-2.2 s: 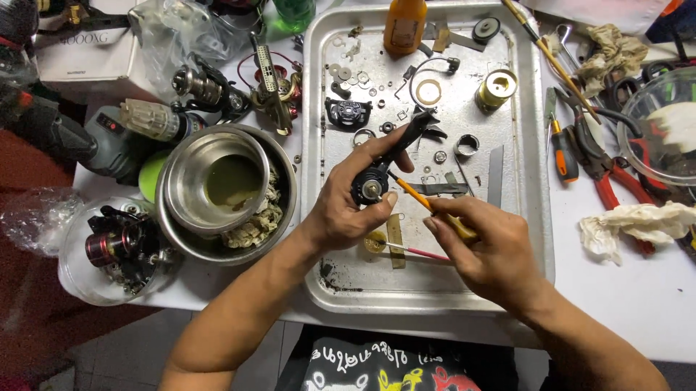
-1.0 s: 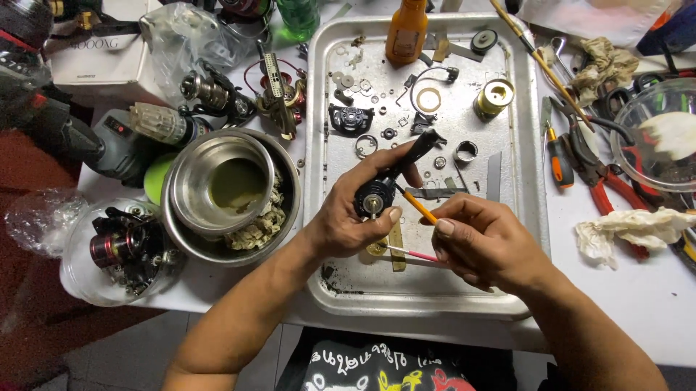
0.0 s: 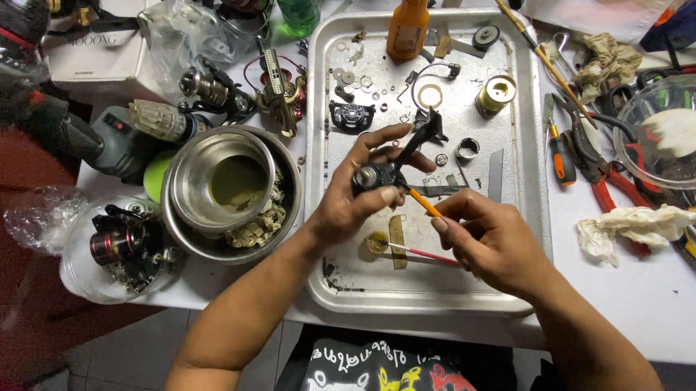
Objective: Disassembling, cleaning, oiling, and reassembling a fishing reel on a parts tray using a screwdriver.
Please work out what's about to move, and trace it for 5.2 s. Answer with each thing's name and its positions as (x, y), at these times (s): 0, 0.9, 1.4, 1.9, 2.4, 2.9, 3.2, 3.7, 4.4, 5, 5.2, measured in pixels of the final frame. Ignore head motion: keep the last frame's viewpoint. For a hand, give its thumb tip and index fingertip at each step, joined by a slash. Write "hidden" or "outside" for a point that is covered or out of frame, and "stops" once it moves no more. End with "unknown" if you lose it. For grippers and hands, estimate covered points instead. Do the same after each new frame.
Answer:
black fishing reel body: (384, 174) (413, 210) (411, 250) (410, 267) (410, 277) (409, 279) (406, 265) (380, 164) (355, 142) (339, 138) (348, 144)
yellow-handled screwdriver: (433, 211) (524, 165) (476, 264) (438, 290) (431, 286) (431, 291) (471, 229) (508, 181) (490, 201) stops
left hand: (393, 195)/(407, 126) (431, 224)/(418, 208) (439, 284)/(421, 263) (428, 311)/(421, 284) (423, 324)/(421, 295) (420, 328)/(424, 292) (423, 310)/(410, 275) (397, 187)/(398, 131) (379, 153)/(335, 90) (362, 155)/(325, 88) (365, 168)/(336, 89)
right hand: (439, 222)/(433, 221) (511, 175)/(504, 171) (450, 262)/(447, 230) (435, 266)/(431, 257) (433, 282)/(422, 266) (435, 287)/(434, 275) (468, 250)/(459, 223) (489, 188)/(517, 147) unknown

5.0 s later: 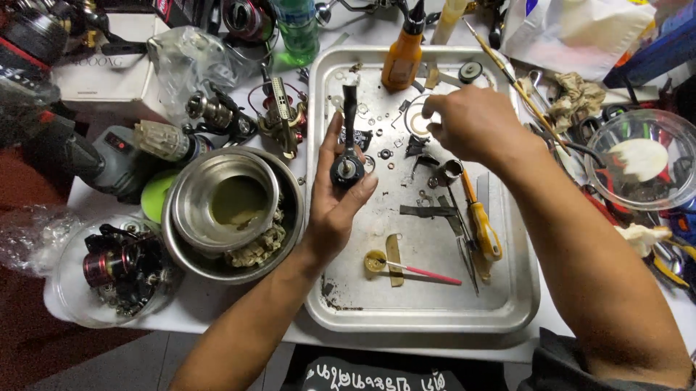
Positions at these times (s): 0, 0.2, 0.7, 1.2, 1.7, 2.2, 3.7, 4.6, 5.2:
black fishing reel body: (348, 163) (358, 168) (370, 168) (390, 186) (398, 193) (404, 200) (417, 209) (406, 205) (405, 206)
large flat brass ring washer: (421, 121) (418, 118) (436, 115) (476, 199) (484, 187) (487, 185) (474, 216) (494, 205) (506, 205)
left hand: (370, 179)/(335, 117) (374, 191)/(346, 119) (369, 200)/(363, 131) (399, 220)/(383, 145) (405, 232)/(397, 148) (415, 235)/(404, 155) (424, 231)/(407, 174) (410, 216)/(403, 175) (410, 211)/(404, 173)
right hand: (439, 129)/(431, 114) (435, 134)/(430, 122) (440, 131)/(445, 125) (484, 207)/(483, 198) (488, 191)/(475, 181) (490, 192)/(479, 184) (449, 227)/(457, 213) (469, 234)/(460, 195) (505, 222)/(480, 185)

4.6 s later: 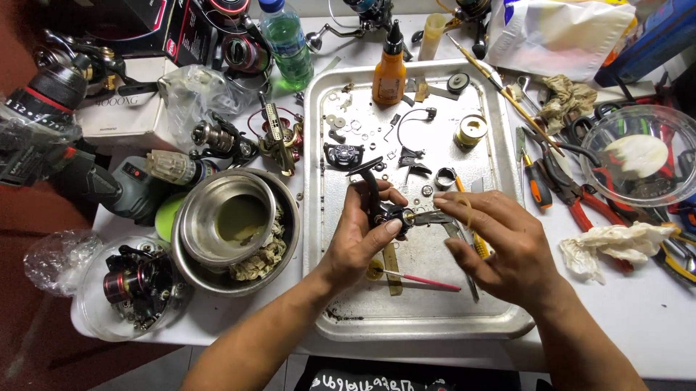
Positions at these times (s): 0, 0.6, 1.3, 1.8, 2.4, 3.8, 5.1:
black fishing reel body: (389, 215) (387, 215) (381, 228) (381, 232) (376, 241) (397, 230) (403, 240)
large flat brass ring washer: (465, 210) (476, 209) (424, 224) (416, 224) (423, 228) (409, 238) (410, 247)
left hand: (392, 225)/(386, 186) (390, 219)/(386, 185) (415, 233)/(406, 215) (413, 237)/(410, 229) (412, 234)/(410, 227) (397, 246)/(411, 192) (398, 254)/(419, 195)
right hand: (444, 239)/(434, 202) (476, 225)/(451, 191) (429, 241)/(408, 214) (428, 239)/(403, 209) (441, 228)/(433, 224) (429, 233)/(425, 235) (427, 244)/(425, 243)

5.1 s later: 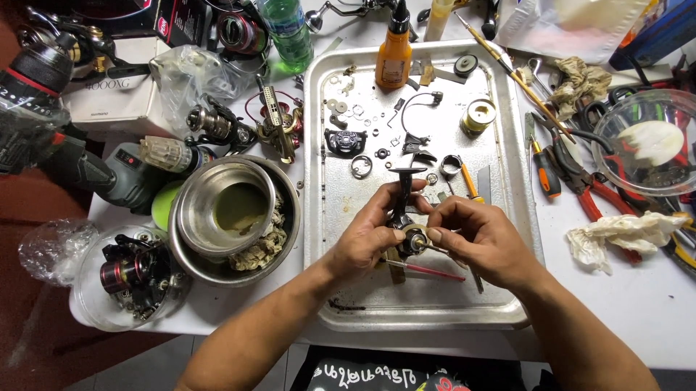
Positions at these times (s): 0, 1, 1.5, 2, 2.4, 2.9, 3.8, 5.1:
black fishing reel body: (407, 230) (403, 227) (400, 227) (399, 221) (398, 220) (388, 211) stops
large flat brass ring washer: (414, 237) (404, 233) (402, 232) (402, 226) (400, 224) (392, 217) stops
left hand: (402, 244)/(424, 183) (387, 243)/(418, 177) (384, 244)/(416, 174) (379, 235)/(415, 174) (379, 237)/(413, 172) (380, 238)/(388, 163) (378, 237)/(392, 166) (383, 242)/(396, 167)
right hand: (431, 233)/(430, 232) (416, 249)/(409, 216) (416, 252)/(413, 214) (417, 247)/(405, 245) (415, 252)/(399, 243) (419, 255)/(399, 237) (427, 247)/(405, 238) (422, 259)/(400, 241)

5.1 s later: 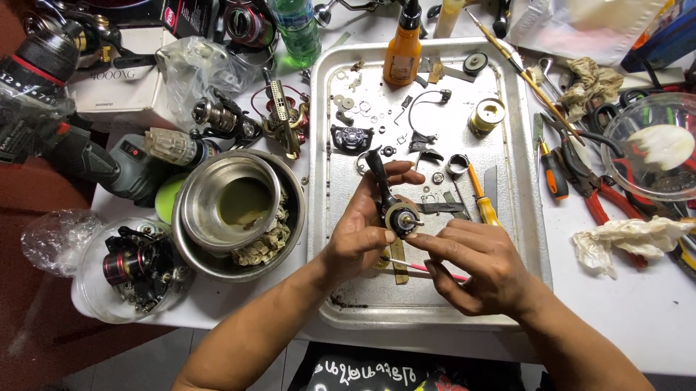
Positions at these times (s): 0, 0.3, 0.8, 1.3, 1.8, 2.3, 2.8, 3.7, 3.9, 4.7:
black fishing reel body: (398, 214) (398, 214) (400, 212) (384, 206) (384, 212) (397, 214) (400, 219) (402, 225) (404, 226) (406, 221)
large flat brass ring washer: (402, 218) (403, 220) (405, 215) (387, 212) (388, 220) (401, 221) (403, 225) hidden hidden hidden
short metal sleeve: (457, 165) (457, 165) (457, 165) (457, 165) (456, 178) (451, 231) (419, 228) (411, 236) (412, 235) (420, 231)
left hand: (390, 240)/(405, 165) (390, 242)/(406, 165) (387, 232)/(406, 164) (369, 183)/(394, 165) (379, 195)/(400, 175) (396, 204)/(411, 178) (397, 207)/(417, 184) (397, 217)/(423, 189) (405, 228)/(423, 188) (413, 223)/(421, 194)
right hand: (430, 259)/(408, 240) (431, 258)/(406, 242) (451, 249)/(434, 232) (457, 182)/(469, 143) (460, 198)/(456, 160) (449, 250)/(457, 208) (417, 250)/(424, 211) (402, 259)/(414, 219) (406, 256)/(413, 219) (424, 248)/(417, 212)

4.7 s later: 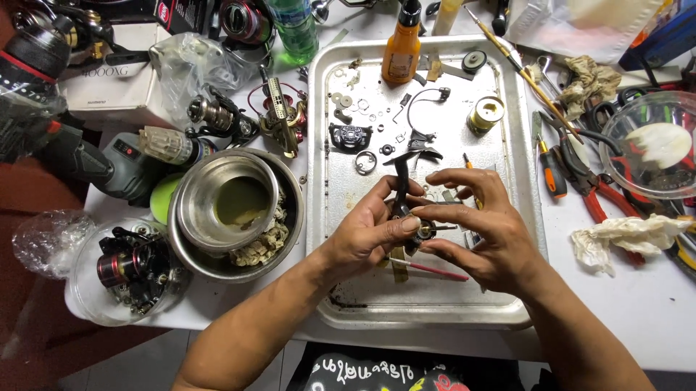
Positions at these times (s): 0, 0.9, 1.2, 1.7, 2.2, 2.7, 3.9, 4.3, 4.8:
black fishing reel body: (407, 219) (377, 189) (357, 178) (367, 183) (383, 194) (394, 201) (417, 233) (418, 234) (406, 219)
short metal sleeve: (421, 229) (387, 191) (364, 178) (377, 183) (392, 195) (405, 204) (425, 244) (426, 245) (417, 226)
small steel washer: (426, 197) (426, 197) (426, 197) (426, 197) (425, 198) (444, 203) (440, 240) (446, 253) hidden
left hand: (414, 222)/(421, 192) (390, 200)/(382, 159) (354, 184)/(353, 142) (366, 190)/(365, 146) (383, 203)/(383, 153) (400, 213)/(402, 162) (419, 250)/(437, 194) (419, 255)/(440, 195) (408, 232)/(421, 180)
right hand: (425, 246)/(418, 210) (457, 203)/(454, 167) (453, 183)/(456, 168) (435, 200)/(440, 189) (434, 204)/(439, 192) (454, 205)/(454, 195) (444, 238)/(438, 221) (455, 239)/(449, 223) (516, 236)/(534, 213)

